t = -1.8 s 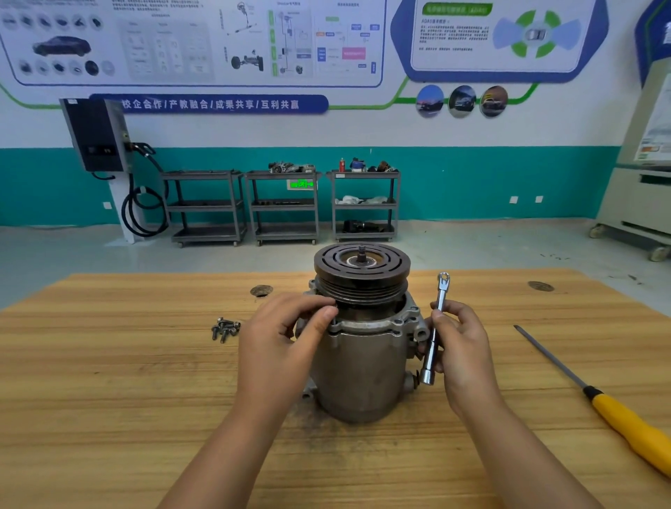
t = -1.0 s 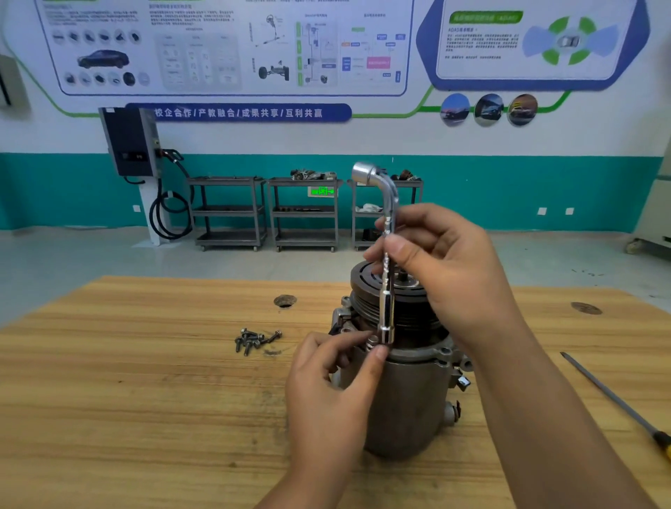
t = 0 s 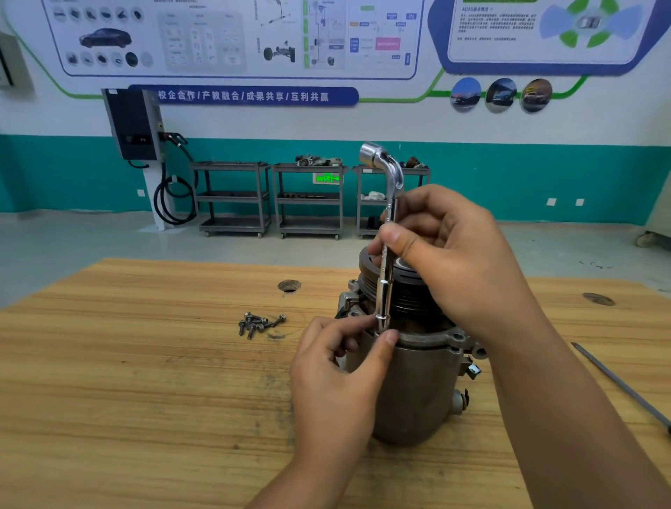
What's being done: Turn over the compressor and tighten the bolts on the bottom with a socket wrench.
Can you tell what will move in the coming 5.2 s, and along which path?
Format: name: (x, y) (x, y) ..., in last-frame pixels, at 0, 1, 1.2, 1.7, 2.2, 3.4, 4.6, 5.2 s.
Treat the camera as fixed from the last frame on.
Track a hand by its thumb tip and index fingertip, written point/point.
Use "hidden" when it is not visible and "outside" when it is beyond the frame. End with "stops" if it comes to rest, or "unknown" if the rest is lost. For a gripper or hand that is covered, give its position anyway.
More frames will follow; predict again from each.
chrome L-shaped socket wrench: (389, 239) (399, 241) (402, 241) (399, 245) (400, 244) (396, 242) (390, 259) (392, 275)
left hand: (393, 331)/(385, 322) (419, 291)/(388, 276) (422, 272)/(394, 272) (408, 280)/(401, 282) (410, 274)/(420, 257) (411, 276)/(421, 269) (445, 128)/(430, 185) (447, 128)/(449, 168)
right hand: (375, 227)/(380, 218) (371, 240)/(390, 232) (363, 241)/(393, 233) (384, 232)/(383, 222) (394, 236)/(374, 214) (386, 230)/(380, 222) (369, 261)/(372, 251) (379, 264)/(372, 271)

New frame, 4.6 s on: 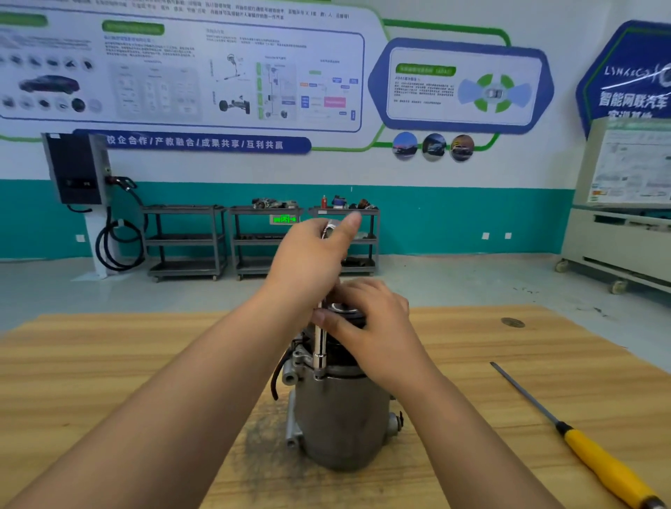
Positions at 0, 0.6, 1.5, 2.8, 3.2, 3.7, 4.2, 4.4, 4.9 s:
chrome L-shaped socket wrench: (322, 304) (323, 317) (328, 310) (320, 293) (418, 267) (401, 267) (395, 269) (390, 273) (397, 271)
grey metal compressor with pulley: (341, 386) (342, 386) (341, 385) (344, 379) (351, 376) stops
small steel bolt: hidden hidden hidden hidden hidden hidden hidden (257, 354) (362, 345)
left hand: (354, 207)/(350, 245) (355, 207)/(362, 233) (361, 206)/(359, 248) (314, 214)/(344, 240) (249, 377)/(262, 361) (221, 362)/(226, 349) (240, 365)/(246, 355) (258, 351)/(265, 345) (372, 350)/(371, 336)
right hand: (305, 307)/(309, 298) (314, 309)/(308, 315) (306, 308)/(321, 317) (306, 300)/(304, 304) (400, 271)/(392, 261) (400, 259)/(382, 252) (393, 257)/(371, 257) (386, 260)/(369, 260) (389, 265)/(381, 255)

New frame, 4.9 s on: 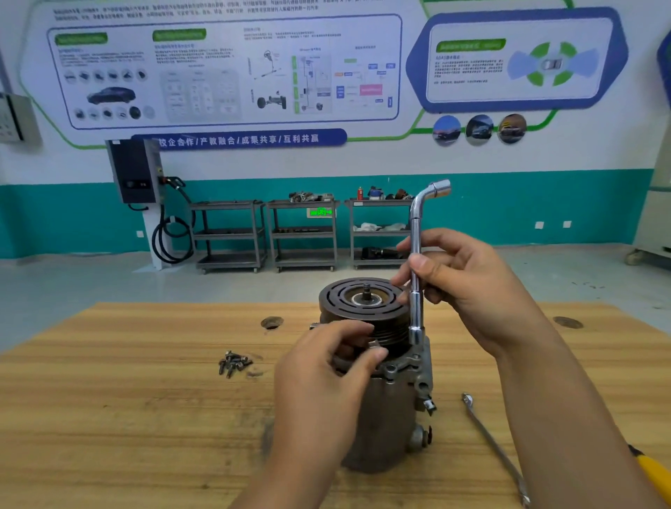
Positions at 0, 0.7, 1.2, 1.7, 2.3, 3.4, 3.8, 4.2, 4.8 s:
chrome L-shaped socket wrench: (416, 262) (415, 271) (402, 278) (392, 278) (400, 278) (396, 282) (397, 284) (398, 284) (402, 287)
small steel bolt: (374, 345) (392, 358) (390, 362) (390, 365) hidden hidden hidden hidden hidden
left hand: (386, 351)/(384, 336) (411, 355)/(391, 352) (406, 362)/(387, 356) (404, 363)/(387, 359) (428, 210)/(407, 192) (412, 226)/(422, 228) (415, 236)/(422, 256) (406, 256)/(422, 264) (413, 276)/(406, 272)
right hand: (407, 256)/(398, 245) (400, 265)/(403, 258) (387, 277)/(391, 268) (372, 289)/(376, 270) (373, 289)/(366, 261) (369, 298)/(369, 290) (382, 306)/(380, 285) (387, 305)/(368, 295) (385, 310)/(379, 294)

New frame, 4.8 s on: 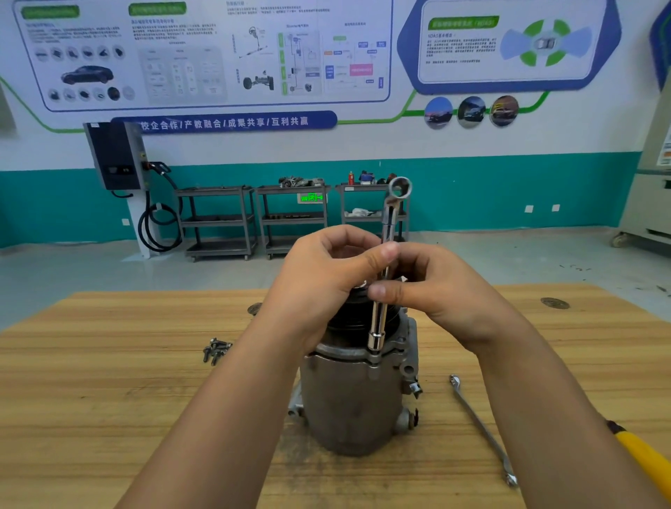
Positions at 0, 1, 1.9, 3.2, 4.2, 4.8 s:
left hand: (396, 255)/(390, 252) (389, 244)/(398, 254) (373, 241)/(399, 241) (401, 262)/(384, 252) (383, 253)/(401, 249) (380, 247)/(401, 250)
right hand: (368, 291)/(364, 276) (369, 284)/(352, 269) (375, 286)/(357, 278) (365, 293)/(350, 269) (366, 287)/(351, 267) (362, 289)/(349, 263)

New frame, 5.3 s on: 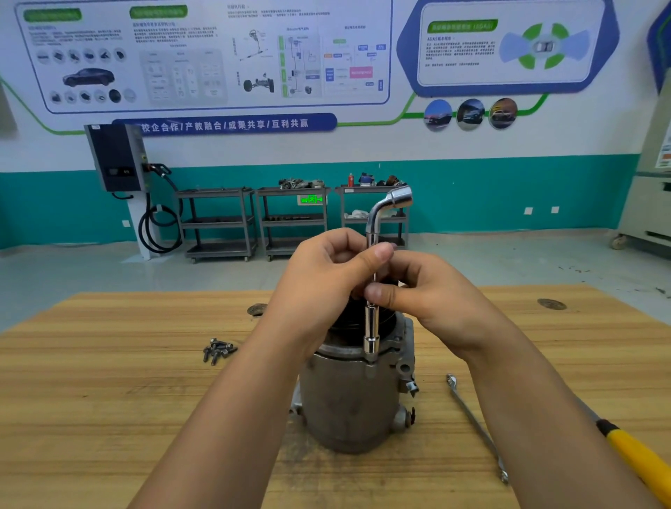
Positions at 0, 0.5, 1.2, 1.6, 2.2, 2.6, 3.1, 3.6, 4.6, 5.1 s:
chrome L-shaped socket wrench: (373, 273) (373, 295) (373, 268) (375, 277) (370, 281) (369, 294) (357, 276) (330, 279) (278, 203) (348, 203)
left hand: (396, 247)/(388, 260) (404, 161)/(434, 195) (394, 160)/(400, 215) (353, 172)/(394, 215) (332, 164)/(377, 203) (358, 187)/(377, 208) (374, 167)/(384, 215) (362, 171)/(356, 220) (253, 91)/(286, 144) (284, 284)/(326, 302)
right hand: (359, 289)/(353, 286) (359, 292)/(361, 285) (360, 299)/(360, 290) (361, 305)/(356, 296) (366, 296)/(353, 292) (368, 283)/(351, 275) (371, 288)/(372, 296) (324, 298)/(324, 276) (278, 251)/(277, 248) (340, 225)/(335, 252)

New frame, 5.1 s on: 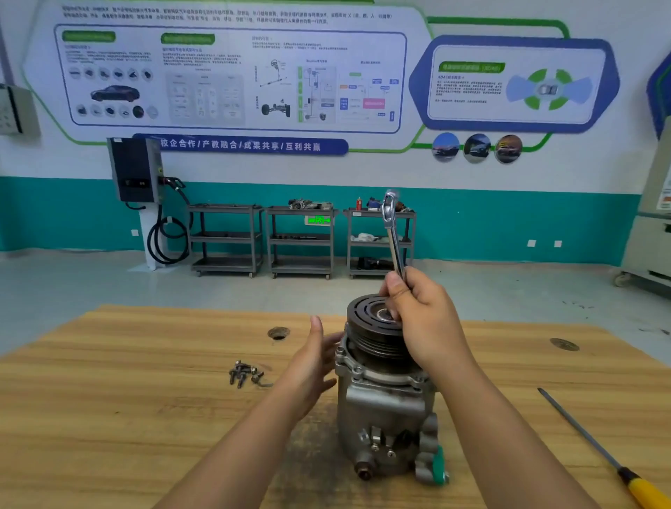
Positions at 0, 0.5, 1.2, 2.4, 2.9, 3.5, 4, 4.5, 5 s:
chrome L-shaped socket wrench: (395, 250) (388, 254) (388, 252) (384, 255) (386, 253) (398, 294) (389, 304) (384, 303) (390, 309)
small steel bolt: hidden hidden hidden (366, 372) (383, 382) (379, 379) (379, 385) (379, 385) hidden
left hand: (320, 314)/(355, 333) (315, 344)/(343, 346) (263, 373)/(253, 369) (375, 379)/(382, 348) (383, 386)/(390, 357) (387, 391)/(375, 358) (385, 390)/(371, 357) (386, 388)/(374, 363) (399, 295)/(391, 272)
right hand: (387, 268)/(381, 293) (391, 266)/(386, 298) (390, 269)/(388, 302) (384, 270)/(384, 305) (386, 270)/(383, 303) (379, 293)/(382, 283) (373, 299)/(372, 298) (382, 316)/(365, 315) (372, 323)/(367, 307)

